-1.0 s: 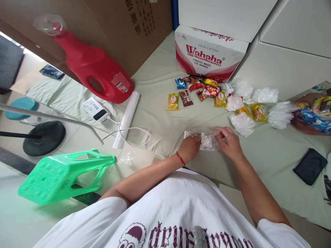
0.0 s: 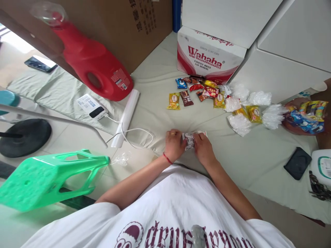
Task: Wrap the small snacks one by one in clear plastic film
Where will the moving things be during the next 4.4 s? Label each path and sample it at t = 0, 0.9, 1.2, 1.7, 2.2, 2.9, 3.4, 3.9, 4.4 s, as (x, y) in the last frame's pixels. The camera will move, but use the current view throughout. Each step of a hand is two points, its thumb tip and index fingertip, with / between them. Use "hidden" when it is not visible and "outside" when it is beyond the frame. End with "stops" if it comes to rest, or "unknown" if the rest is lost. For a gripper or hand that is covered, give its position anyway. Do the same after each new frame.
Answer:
brown and white snack packet: (189, 141) (328, 102) (298, 104) (303, 105) stops
clear plastic film sheet: (190, 139) (328, 102) (298, 104) (303, 105) stops
clear plastic film sheet: (232, 104) (232, 104) (232, 104) (229, 105) (196, 130) (208, 125) (196, 130) (202, 129) (195, 134)
left hand: (185, 138)/(183, 135) (189, 148)/(195, 149) (186, 147)/(191, 147) (185, 150)/(189, 151) (198, 131)/(196, 131) (192, 125)/(192, 128) (193, 122)/(189, 125) (193, 124)/(190, 126) (187, 117)/(183, 122)
right hand: (196, 140)/(191, 139) outside/(328, 104) (311, 96)/(308, 104) (234, 103)/(235, 102) (199, 131)/(198, 133) (211, 126)/(210, 125) (212, 134)/(211, 133) (211, 127)/(212, 129) (210, 138)/(217, 127)

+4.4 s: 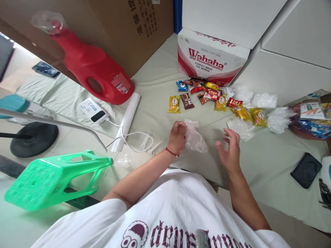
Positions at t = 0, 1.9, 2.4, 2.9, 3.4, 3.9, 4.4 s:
brown and white snack packet: (312, 110) (312, 110) (327, 88) hidden hidden hidden hidden
clear plastic film sheet: (195, 140) (203, 147) (201, 143) (209, 142) (194, 141) (194, 140) (198, 142)
bowl of wrapped snacks: (311, 121) (320, 120) (323, 94) (309, 100) (309, 100) hidden hidden
left hand: (187, 122)/(184, 127) (186, 136)/(180, 138) (185, 134)/(175, 137) (185, 132)/(180, 136) (181, 125)/(184, 134) (179, 123)/(176, 127) (178, 126)/(175, 131)
right hand: (211, 144)/(218, 132) (306, 131)/(314, 128) (304, 101)/(308, 105) unknown

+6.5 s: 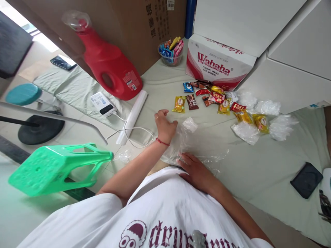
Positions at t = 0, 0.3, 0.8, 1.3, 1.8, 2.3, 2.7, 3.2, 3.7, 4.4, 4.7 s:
clear plastic film sheet: (199, 148) (213, 155) (208, 144) (207, 143) (201, 147) (201, 145) (203, 140) (203, 137) (201, 139) (208, 139) (207, 140)
small folded plastic film: (190, 125) (190, 125) (190, 125) (190, 125) (205, 104) hidden hidden hidden hidden hidden hidden
clear plastic bowl: (171, 53) (171, 53) (171, 53) (171, 53) (171, 53) (171, 53) (171, 53) (169, 52) (173, 74) (261, 113) (320, 139)
bunch of pink, yellow and blue snacks: (171, 48) (171, 48) (171, 48) (171, 48) (171, 48) (171, 48) (171, 48) (169, 46) (173, 68) (206, 94) (206, 94)
left hand: (175, 122)/(172, 115) (199, 155)/(205, 159) (191, 137)/(192, 132) (195, 136)/(195, 126) (193, 135)/(193, 124) (190, 128)/(188, 116) (192, 130)/(194, 121) (192, 131)/(193, 120) (193, 131)/(193, 121) (194, 132)/(193, 121) (193, 137)/(192, 124)

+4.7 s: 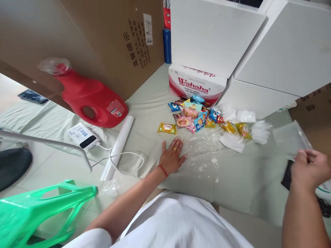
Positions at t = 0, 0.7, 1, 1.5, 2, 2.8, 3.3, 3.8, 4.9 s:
clear plastic film sheet: (200, 156) (200, 157) (200, 157) (199, 164) (200, 158) (199, 166) (196, 165) (194, 162) (200, 151)
clear plastic bowl: (292, 140) (285, 144) (283, 145) stops
blue square snack packet: (200, 122) (201, 122) (207, 126) (190, 153) (192, 151) (190, 155) (192, 155) (193, 154) (195, 150)
left hand: (185, 155)/(183, 142) (185, 156)/(183, 143) (185, 156)/(183, 143) (182, 158)/(184, 145) (182, 158)/(187, 148) (183, 158)/(185, 146) (184, 159)/(186, 146) (178, 178)/(180, 163) (185, 152)/(189, 147)
right hand: (292, 149)/(294, 148) (201, 122)/(202, 111) (214, 132)/(211, 131) (205, 151)/(196, 150) (206, 104)/(205, 103) (191, 149)/(195, 140) (199, 149)/(193, 144) (204, 182)/(201, 167) (202, 133)/(204, 129)

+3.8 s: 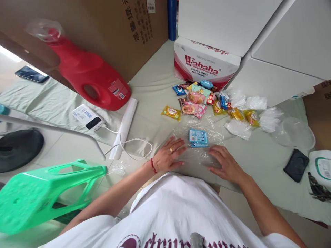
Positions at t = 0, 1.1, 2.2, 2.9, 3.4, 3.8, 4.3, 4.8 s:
clear plastic film sheet: (199, 146) (205, 136) (202, 146) (199, 145) stops
blue square snack packet: (198, 138) (200, 135) (198, 144) (198, 143) (198, 142) (199, 144) (198, 146) (196, 145)
small peach-colored snack packet: (189, 109) (189, 109) (189, 109) (192, 129) (184, 121) (179, 116) stops
left hand: (182, 160)/(185, 147) (190, 136)/(194, 132) (186, 143)/(191, 144) (185, 127)/(194, 124) (187, 125)/(196, 115) (176, 138)/(181, 141) (182, 146)/(180, 136) (185, 151)/(182, 153)
right hand: (208, 165)/(206, 151) (208, 118)/(210, 114) (201, 156)/(193, 153) (202, 158)/(193, 154) (202, 158)/(193, 155) (202, 157)/(193, 155) (207, 159)/(200, 159) (194, 151)/(189, 147)

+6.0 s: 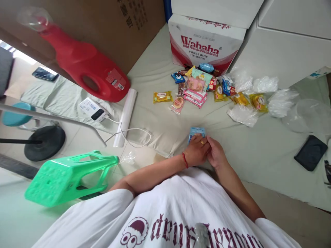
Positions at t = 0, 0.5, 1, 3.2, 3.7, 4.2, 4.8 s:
clear plastic film sheet: (197, 134) (224, 134) (295, 119) (297, 117) stops
blue square snack packet: (197, 134) (224, 134) (295, 119) (297, 117) stops
clear plastic film sheet: (242, 115) (242, 115) (242, 115) (225, 103) (203, 132) (201, 122) (213, 122)
left hand: (206, 151)/(208, 148) (200, 159)/(207, 158) (178, 150)/(184, 149) (219, 105)/(219, 106) (198, 129)/(198, 126) (199, 125)/(194, 126) (194, 115)/(190, 118)

